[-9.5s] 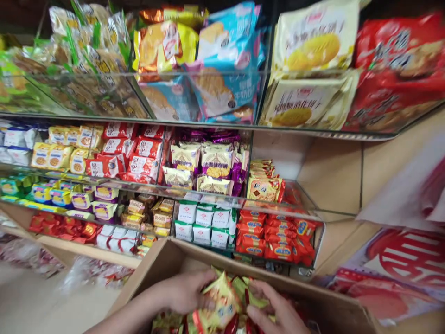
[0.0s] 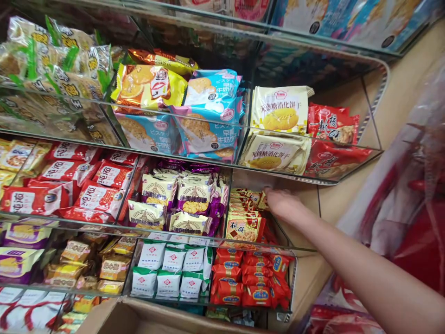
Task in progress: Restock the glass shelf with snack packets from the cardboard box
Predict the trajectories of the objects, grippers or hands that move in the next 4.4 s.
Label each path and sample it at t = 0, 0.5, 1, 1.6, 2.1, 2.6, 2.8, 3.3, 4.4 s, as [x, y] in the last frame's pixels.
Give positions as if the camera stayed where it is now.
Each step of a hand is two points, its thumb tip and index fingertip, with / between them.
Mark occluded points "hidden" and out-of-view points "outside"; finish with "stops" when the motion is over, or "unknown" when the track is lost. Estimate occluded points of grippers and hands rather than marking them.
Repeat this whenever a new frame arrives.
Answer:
right hand: [271, 202]/[265, 197] [256, 201]/[258, 195] [260, 198]/[265, 191] outside outside outside outside outside outside

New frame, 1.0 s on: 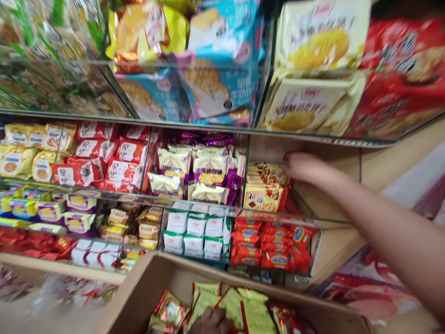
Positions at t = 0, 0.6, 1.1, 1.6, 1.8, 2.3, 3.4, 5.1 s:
red walnut cookie packet: hidden [244, 326] [254, 323] [256, 299] [256, 295] [262, 304] outside hidden
left hand: outside/[241, 318] [249, 310]/[239, 310] [242, 279]/[242, 306] [237, 268]/[255, 270] [246, 289]/[241, 252] [259, 298]/[252, 289] [243, 307]/[232, 302] unknown
right hand: [279, 169]/[285, 161] outside/[275, 310] [271, 299]/[260, 302] outside/[264, 300] outside/[269, 294] [272, 307]/[267, 290] outside [275, 175]/[279, 170]

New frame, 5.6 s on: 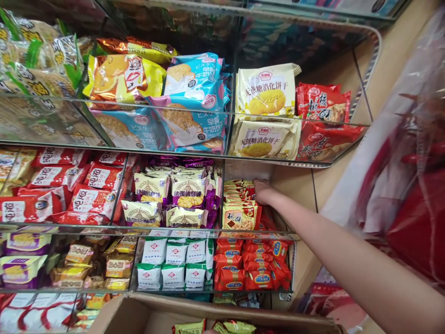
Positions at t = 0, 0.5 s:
right hand: [251, 194]/[253, 186] [261, 193]/[260, 185]

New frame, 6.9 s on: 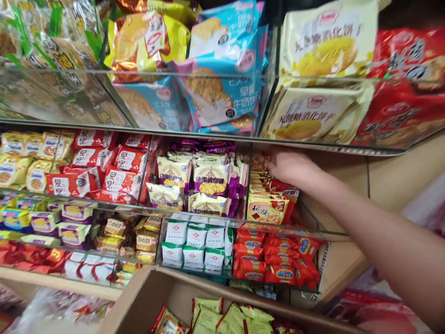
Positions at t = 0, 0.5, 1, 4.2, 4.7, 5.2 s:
yellow and red snack packet: hidden hidden hidden [257, 163] [268, 166] [268, 166]
right hand: [265, 163]/[265, 157] outside outside [259, 166]/[255, 153] unknown

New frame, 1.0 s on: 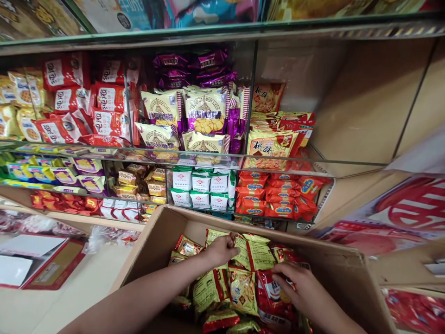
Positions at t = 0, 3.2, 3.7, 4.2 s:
yellow and red snack packet: hidden [260, 101] [272, 102] [272, 102]
right hand: [273, 275]/[270, 280] [262, 104]/[257, 88] unknown

